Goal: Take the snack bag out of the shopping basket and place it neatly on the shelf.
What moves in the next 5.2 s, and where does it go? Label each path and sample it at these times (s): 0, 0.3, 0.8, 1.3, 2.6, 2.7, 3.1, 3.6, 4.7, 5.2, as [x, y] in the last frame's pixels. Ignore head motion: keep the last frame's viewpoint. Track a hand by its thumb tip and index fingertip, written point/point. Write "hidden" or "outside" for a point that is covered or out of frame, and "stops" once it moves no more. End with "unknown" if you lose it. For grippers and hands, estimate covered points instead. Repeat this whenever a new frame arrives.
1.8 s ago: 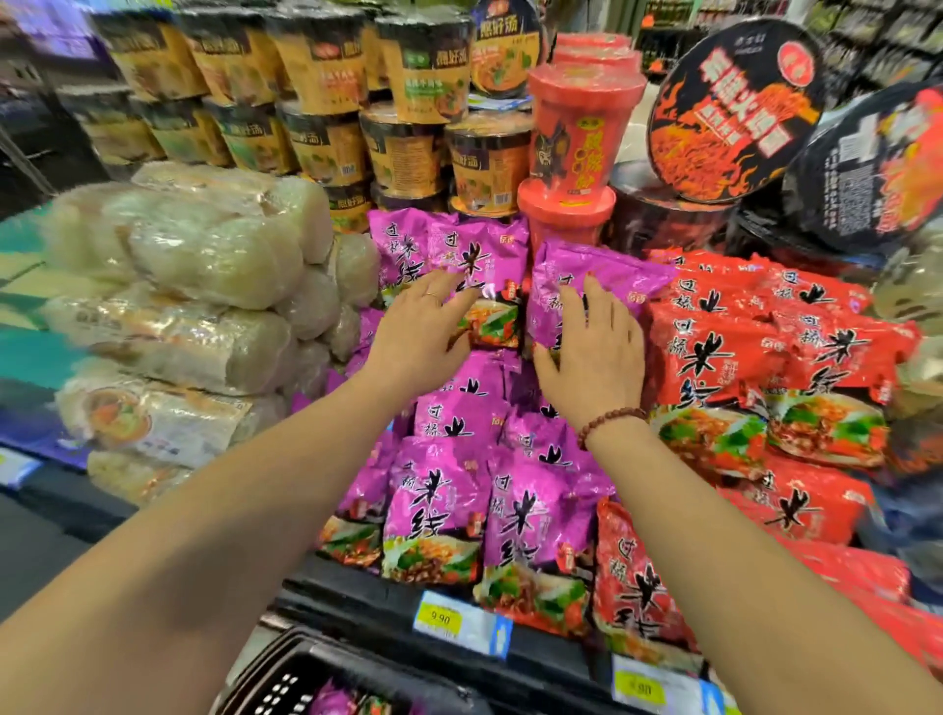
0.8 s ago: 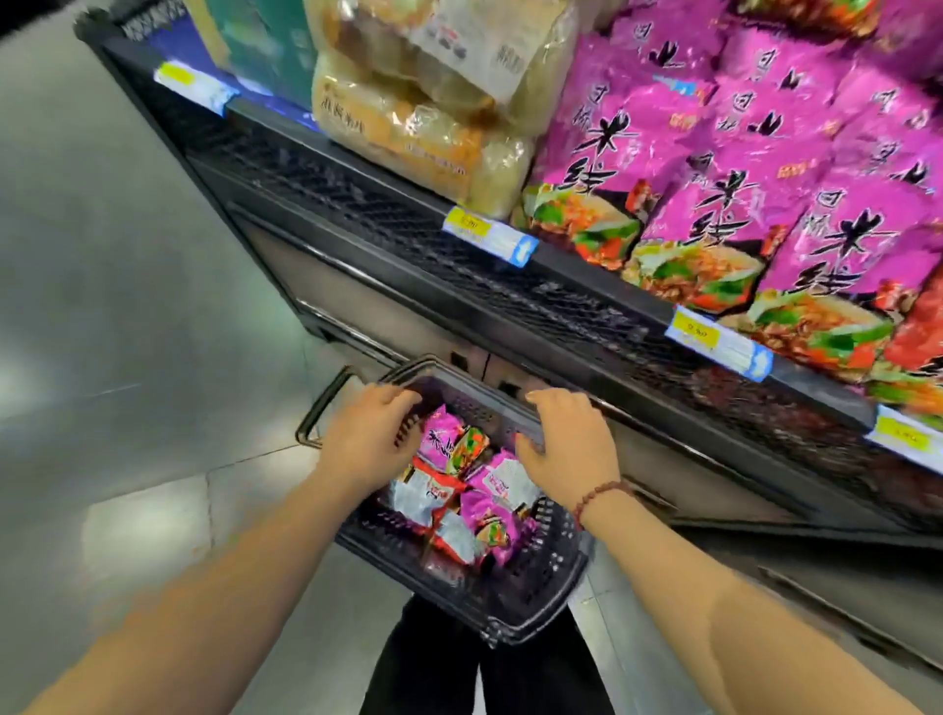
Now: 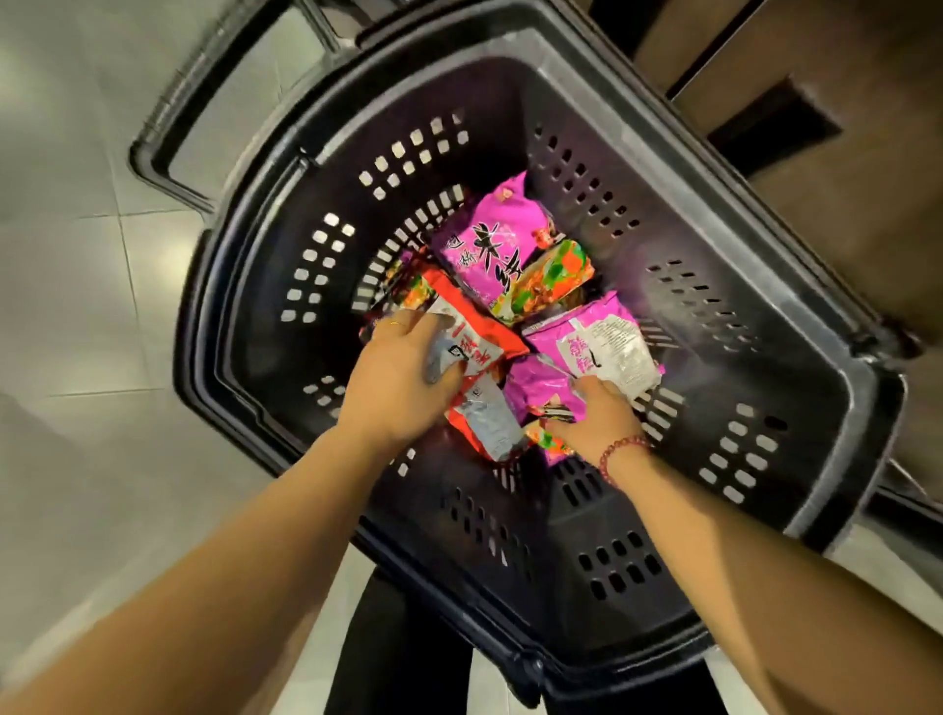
purple rice noodle bag: [545, 404] [547, 401] [565, 377] [475, 358] [363, 388] [296, 445] hidden hidden hidden hidden
purple rice noodle bag: [513, 254] [513, 254] [513, 254] [513, 254] [602, 323] [641, 343] hidden hidden hidden hidden
red rice noodle bag: [460, 327] [453, 328] [437, 326] hidden hidden hidden hidden hidden hidden hidden
left hand: [459, 359]/[448, 313] [457, 364]/[446, 325] [488, 362]/[462, 333] [482, 356]/[482, 352] [339, 393]/[309, 364] [204, 417]/[209, 397] unknown
right hand: [543, 424]/[571, 388] [560, 400]/[573, 381] [604, 397]/[617, 395] [518, 388]/[513, 371] [578, 344]/[622, 310] [631, 389]/[691, 337] unknown

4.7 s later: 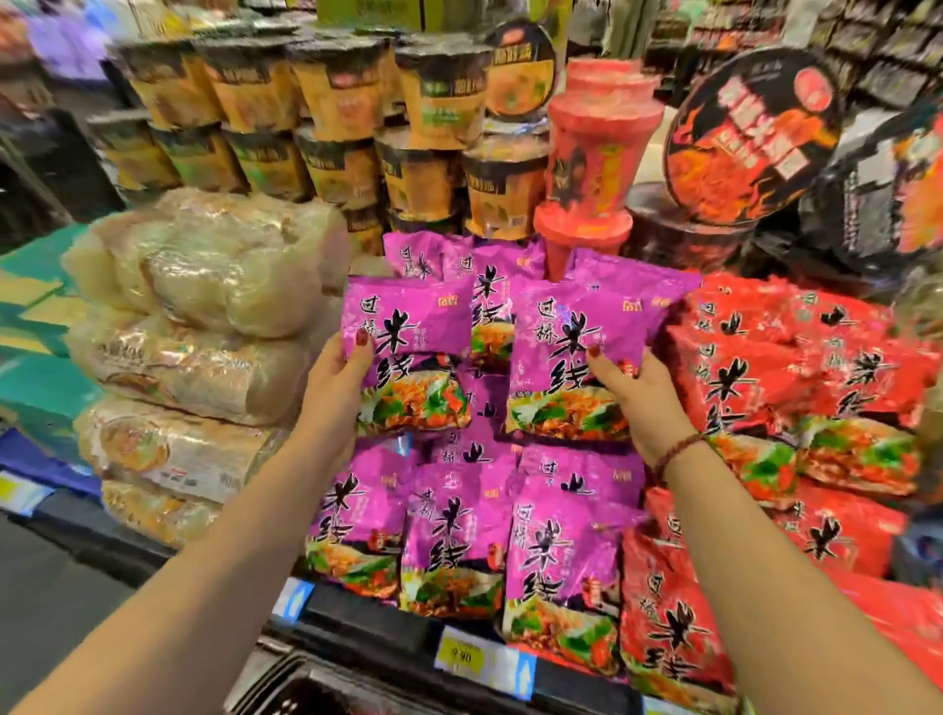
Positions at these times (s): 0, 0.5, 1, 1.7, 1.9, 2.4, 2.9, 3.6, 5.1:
purple rice noodle bag: [408, 354] [418, 334] [419, 338] [412, 336] [410, 344] stops
purple rice noodle bag: [572, 358] [554, 349] [509, 350] [495, 350] stops
left hand: [372, 338]/[381, 331] [383, 308]/[368, 295] [395, 327]/[376, 287] [425, 371]/[424, 321] [409, 395]/[411, 351] [277, 581]/[281, 528] outside outside outside
right hand: [579, 343]/[593, 326] [567, 328]/[599, 316] [521, 339]/[536, 343] [506, 351]/[557, 323] [515, 378]/[551, 368] [375, 566]/[415, 502] outside outside outside

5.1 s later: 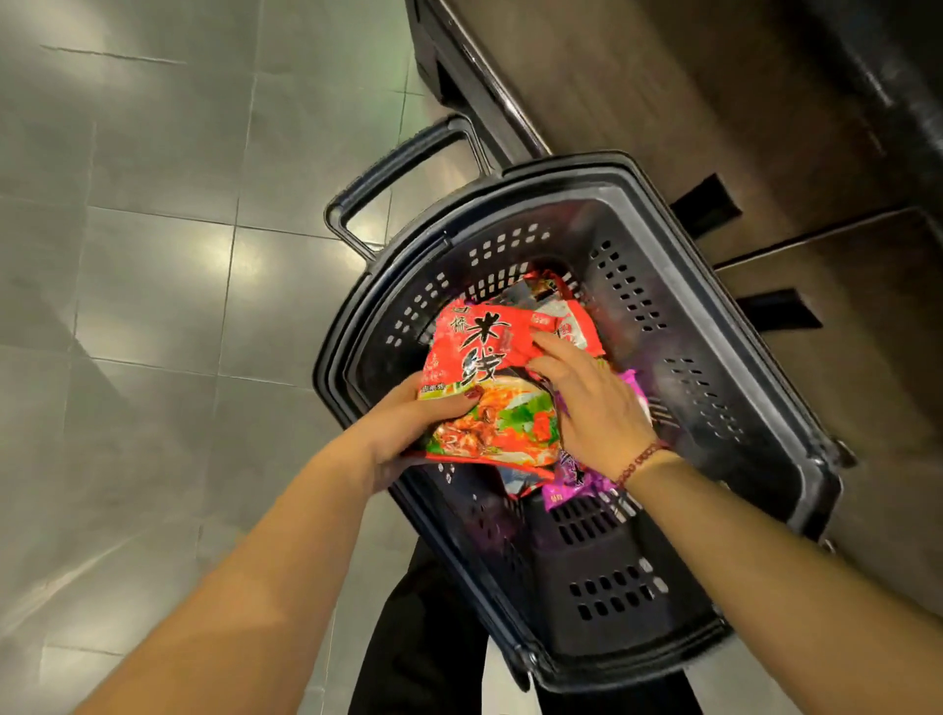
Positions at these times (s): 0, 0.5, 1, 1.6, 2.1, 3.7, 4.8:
red rice noodle bag: [489, 386] [464, 385] [469, 391] [458, 462] hidden hidden hidden
red rice noodle bag: [557, 314] [544, 328] [538, 325] [651, 412] hidden hidden hidden
left hand: [484, 400]/[470, 385] [476, 396]/[448, 382] [484, 398]/[462, 385] [479, 556]/[450, 481] unknown
right hand: [556, 402]/[528, 357] [550, 340]/[570, 337] [547, 331]/[552, 338] [764, 497]/[776, 456] unknown

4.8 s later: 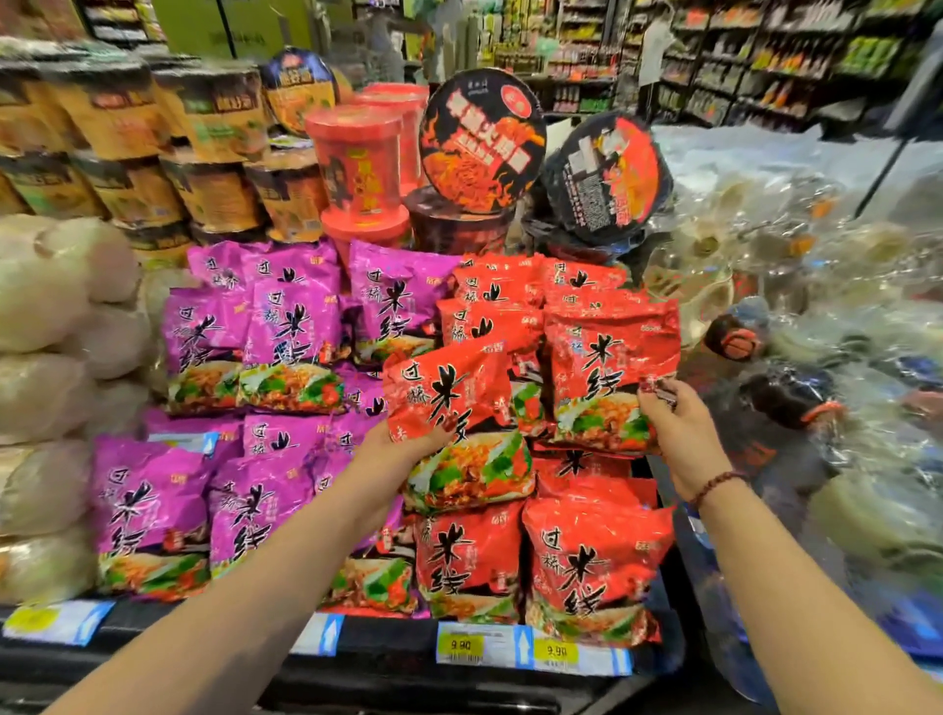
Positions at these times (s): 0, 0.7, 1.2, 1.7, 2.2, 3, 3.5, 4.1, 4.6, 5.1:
red rice noodle bag: [460, 425] [468, 422] [478, 412] [487, 402] [490, 397] [487, 412] stops
red rice noodle bag: [609, 373] [586, 381] [606, 397] stops
left hand: [458, 433]/[444, 422] [471, 423]/[444, 407] [468, 416]/[433, 352] [514, 476]/[526, 421] [512, 468]/[528, 420] [404, 517]/[423, 477] outside outside outside outside
right hand: [638, 393]/[638, 388] [543, 424]/[549, 350] [575, 431]/[578, 375] [540, 595]/[561, 499] [542, 590]/[559, 480] [494, 578]/[504, 513] outside outside outside outside

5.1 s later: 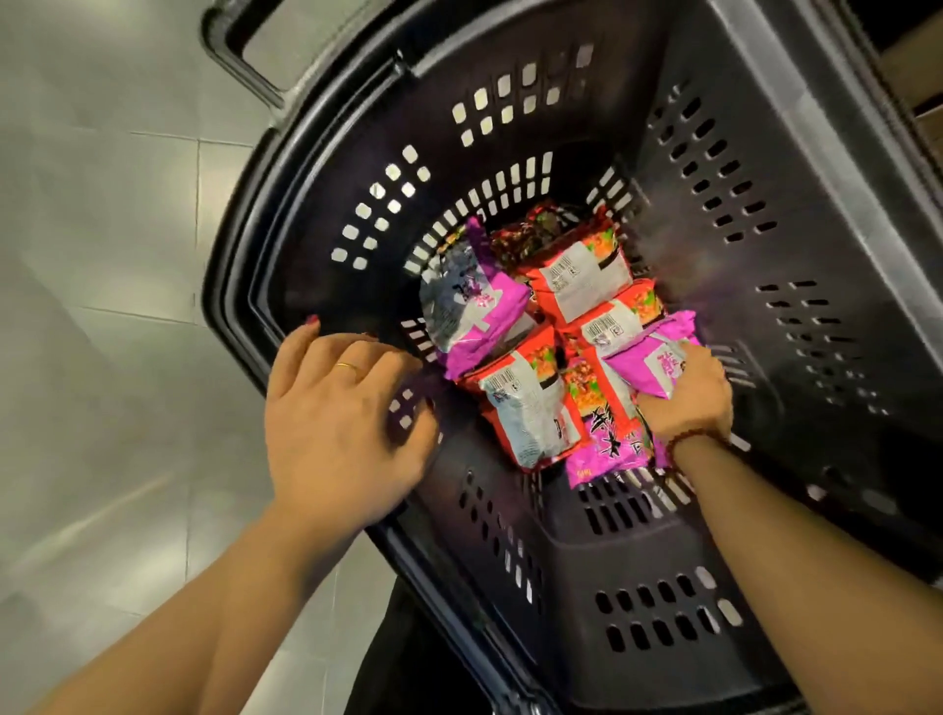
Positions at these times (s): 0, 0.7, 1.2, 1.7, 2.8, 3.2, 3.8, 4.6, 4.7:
purple rice noodle bag: [659, 363] [487, 332] [238, 317] [253, 316] hidden hidden hidden hidden hidden
left hand: [423, 403]/[410, 378] [498, 301]/[489, 276] [259, 339]/[192, 270] [239, 323]/[210, 270] unknown
right hand: [639, 388]/[683, 352] [523, 328]/[488, 319] [482, 291]/[504, 280] [497, 307]/[512, 308] unknown

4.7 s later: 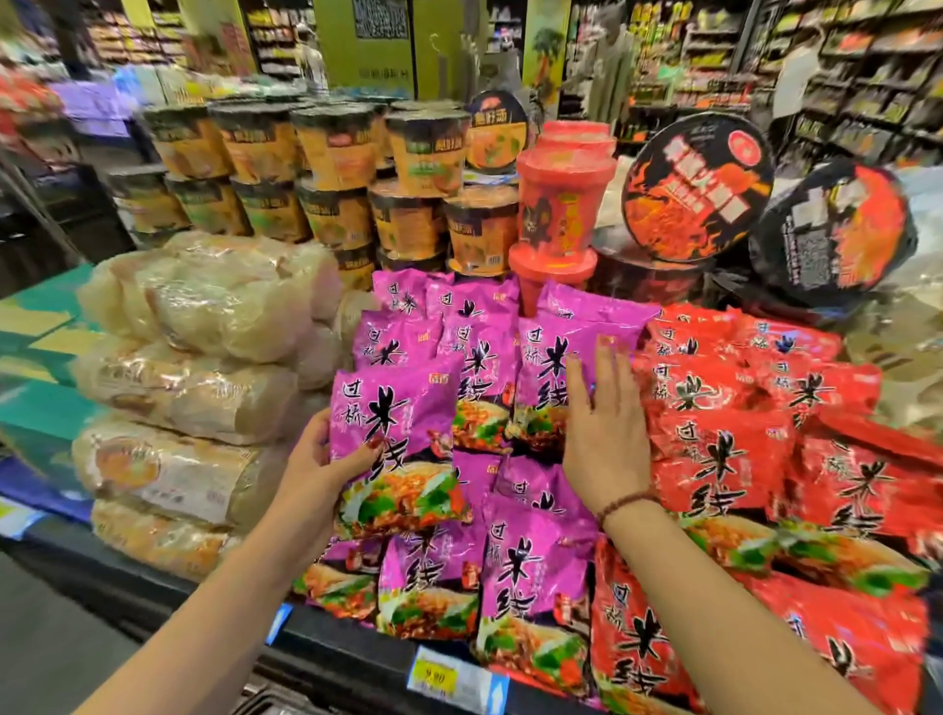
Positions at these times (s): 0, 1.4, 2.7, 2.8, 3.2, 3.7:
purple rice noodle bag: [396, 448] [384, 380] [375, 383] [375, 383] [375, 383] hidden
purple rice noodle bag: [567, 386] [588, 380] [588, 380] [588, 380] [588, 380] hidden
left hand: [377, 453]/[367, 410] [363, 431]/[359, 359] [267, 526]/[277, 473] [222, 587]/[234, 528] outside outside
right hand: [578, 430]/[577, 365] [391, 415]/[422, 334] [340, 499]/[342, 438] [310, 554]/[315, 489] outside/[209, 688] outside

